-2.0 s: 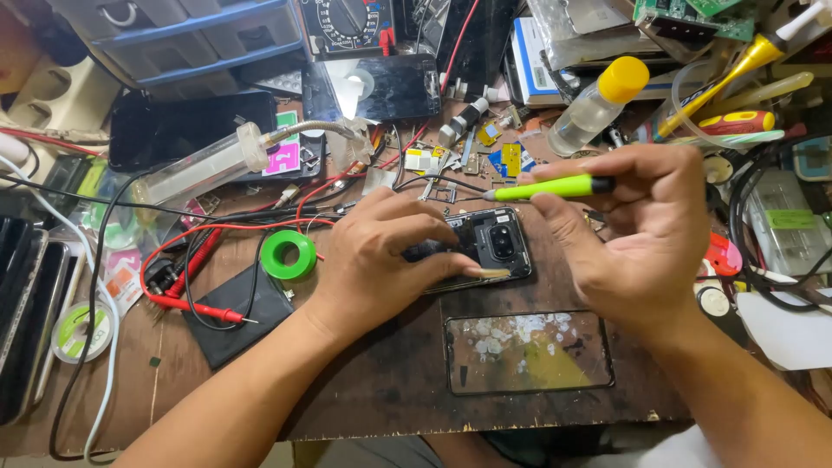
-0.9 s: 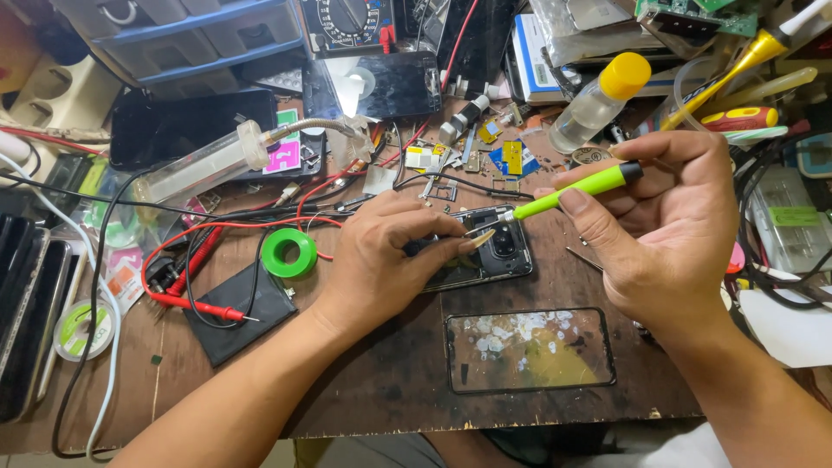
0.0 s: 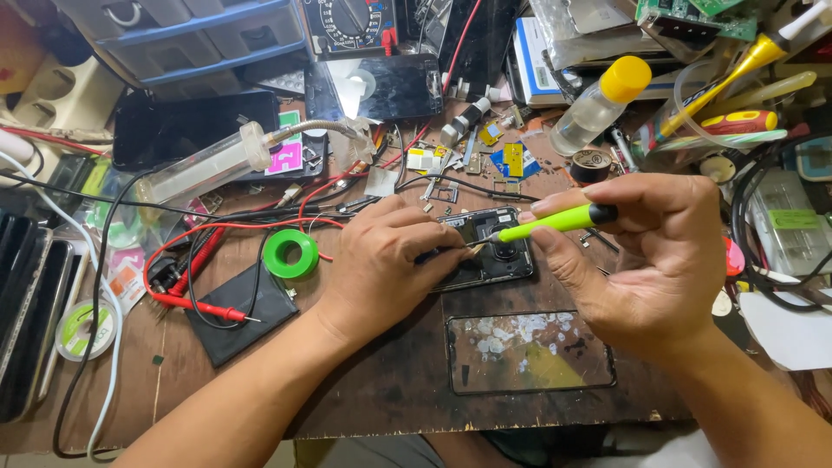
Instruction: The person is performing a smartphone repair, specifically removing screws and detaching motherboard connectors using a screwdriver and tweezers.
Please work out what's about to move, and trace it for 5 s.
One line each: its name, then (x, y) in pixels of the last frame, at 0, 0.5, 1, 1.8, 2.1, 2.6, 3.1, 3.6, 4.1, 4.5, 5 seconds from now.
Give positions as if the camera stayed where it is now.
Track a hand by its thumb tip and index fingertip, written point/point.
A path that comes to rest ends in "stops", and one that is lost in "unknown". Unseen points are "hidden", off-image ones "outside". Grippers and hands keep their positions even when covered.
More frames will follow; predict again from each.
lime green precision screwdriver: (546, 226) (543, 227) (529, 232) (545, 213) (539, 211) (534, 213) (528, 217) (533, 208) (531, 206) (527, 209) (530, 216)
left hand: (473, 250)/(456, 247) (469, 247)/(455, 249) (473, 249)/(460, 249) (489, 288)/(471, 254) (491, 290)/(471, 263) stops
right hand: (532, 235)/(581, 199) (526, 241)/(580, 194) (516, 253)/(562, 203) (529, 221)/(565, 181) (523, 220)/(556, 186) (518, 222)/(539, 197) (514, 229)/(539, 196) (525, 201)/(586, 190) (525, 218)/(559, 191) (536, 206)/(575, 195) (522, 233)/(564, 205)

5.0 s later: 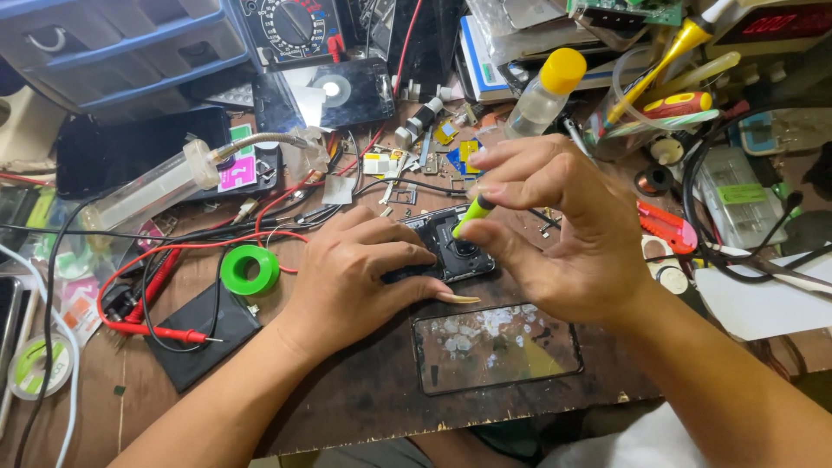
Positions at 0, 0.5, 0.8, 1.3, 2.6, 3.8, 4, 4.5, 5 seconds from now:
lime green precision screwdriver: (472, 216) (477, 215) (476, 218) (471, 215) (465, 217) (460, 197) (457, 199) (467, 195) (511, 186)
left hand: (452, 290)/(434, 262) (455, 291)/(435, 262) (454, 291)/(434, 261) (452, 290)/(431, 261) (451, 290)/(430, 261) (446, 278)/(410, 265) (446, 281)/(408, 265) (444, 279)/(410, 262) (424, 245)/(413, 229)
right hand: (467, 233)/(502, 202) (475, 212)/(520, 197) (473, 220)/(515, 206) (473, 230)/(508, 203) (439, 235)/(492, 222) (454, 208)/(486, 170) (451, 213)/(483, 174) (459, 211)/(502, 167) (509, 190)/(569, 143)

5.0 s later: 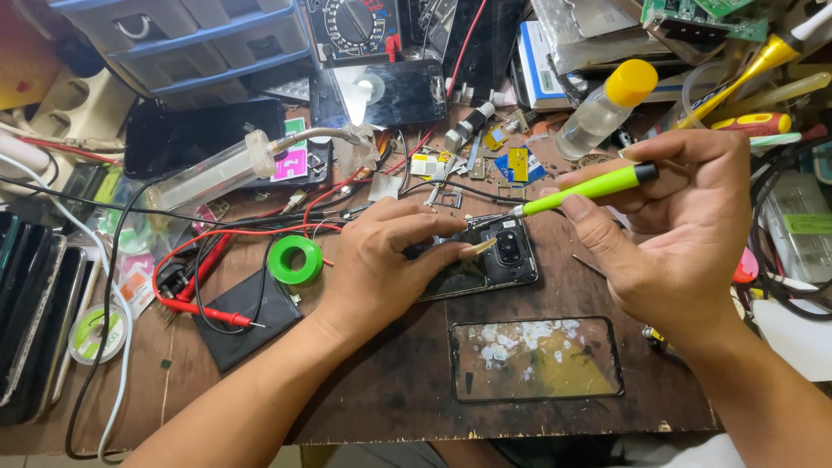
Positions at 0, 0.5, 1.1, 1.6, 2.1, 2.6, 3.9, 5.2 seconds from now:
lime green precision screwdriver: (572, 196) (557, 208) (553, 215) (542, 222) (533, 226) (580, 175) (535, 184) (546, 166)
left hand: (470, 249)/(460, 232) (475, 253)/(462, 241) (472, 253)/(459, 248) (470, 249)/(457, 249) (480, 251)/(469, 250) (496, 284)/(481, 262) (498, 286)/(479, 264) (498, 275)/(481, 254)
right hand: (569, 200)/(642, 157) (547, 214)/(616, 168) (541, 225)/(609, 179) (522, 238)/(574, 183) (507, 245)/(558, 183) (554, 186)/(629, 141) (550, 169)/(584, 158) (556, 181)/(584, 154)

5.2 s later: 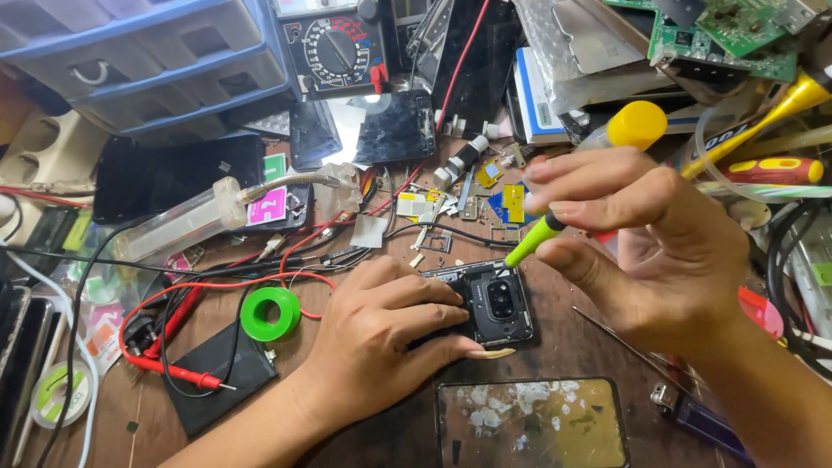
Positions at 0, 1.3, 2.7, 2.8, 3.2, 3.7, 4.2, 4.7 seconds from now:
lime green precision screwdriver: (533, 239) (529, 285) (541, 286) (543, 285) (551, 273) (549, 245) (517, 259) (507, 263)
opened black smartphone with exposed camera module: (459, 313) (450, 331) stops
left hand: (483, 346)/(465, 319) (467, 335)/(449, 309) (327, 310)/(398, 271) (323, 311)/(400, 270) (333, 306)/(403, 271) (371, 276)/(400, 272) (374, 271)/(411, 243) (376, 273)/(400, 278)
right hand: (544, 255)/(575, 229) (542, 295)/(573, 277) (544, 298)/(594, 278) (542, 309)/(602, 275) (534, 286)/(614, 256) (541, 265)/(592, 203) (506, 279)/(540, 253) (499, 285)/(532, 249)

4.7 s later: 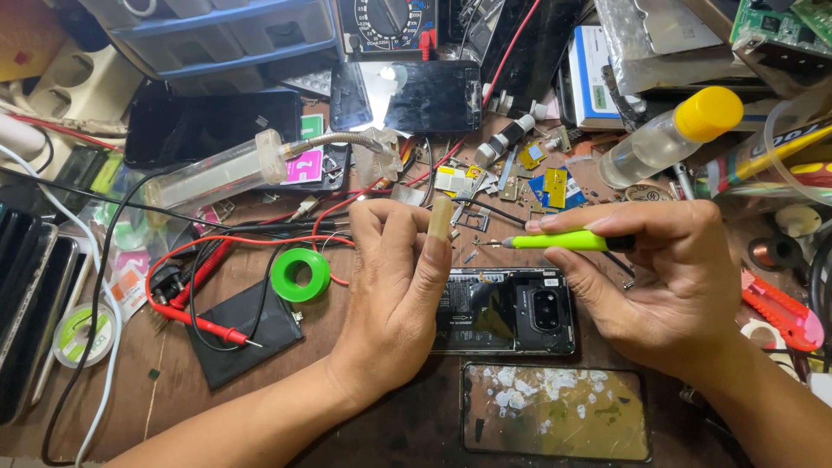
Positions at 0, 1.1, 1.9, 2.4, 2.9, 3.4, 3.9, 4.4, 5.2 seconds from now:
lime green precision screwdriver: (562, 242) (676, 212) (666, 219) (654, 225) (649, 227) (647, 241) (646, 241) (642, 240) (651, 249)
left hand: (432, 238)/(445, 248) (556, 346)/(550, 261) (536, 284)/(529, 259) (540, 281)/(529, 266) (535, 278)/(519, 274) (530, 278)/(520, 275) (528, 274)/(518, 271) (528, 273)/(517, 270) (538, 279)/(521, 277)
right hand: (549, 264)/(593, 228) (671, 212)/(768, 162) (658, 215)/(768, 166) (642, 224)/(742, 175) (635, 231)/(738, 180) (627, 254)/(735, 198) (625, 252)/(738, 198) (619, 248)/(732, 199) (620, 251)/(744, 213)

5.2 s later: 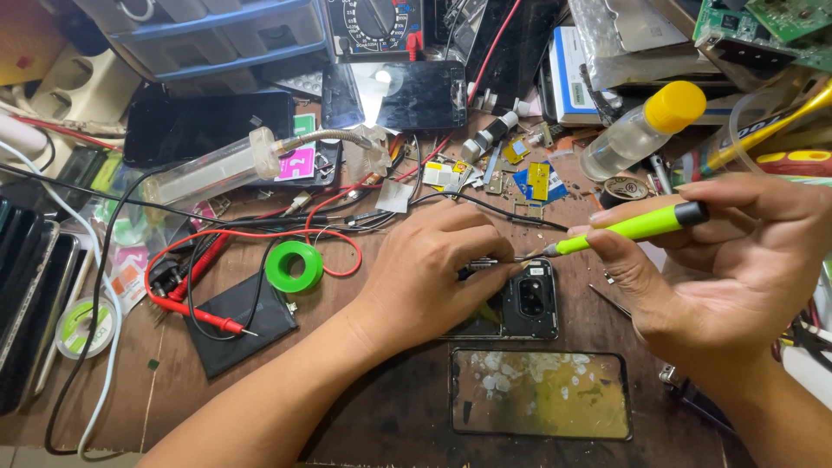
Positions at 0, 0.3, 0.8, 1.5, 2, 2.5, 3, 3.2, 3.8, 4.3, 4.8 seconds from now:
lime green precision screwdriver: (619, 231) (620, 243) (625, 238) (617, 237) (618, 250) (606, 255) (599, 248) (608, 248) stops
left hand: (518, 264)/(503, 262) (528, 271)/(511, 263) (503, 336)/(491, 306) (500, 334)/(490, 302) (487, 342)/(485, 299) stops
right hand: (592, 235)/(699, 195) (593, 245)/(703, 209) (598, 242)/(666, 203) (590, 243)/(660, 201) (620, 251)/(702, 237) (603, 253)/(677, 249) (615, 251)/(665, 241) (610, 268)/(673, 242) (616, 259)/(661, 243) (598, 276)/(673, 250) (598, 261)/(675, 248)

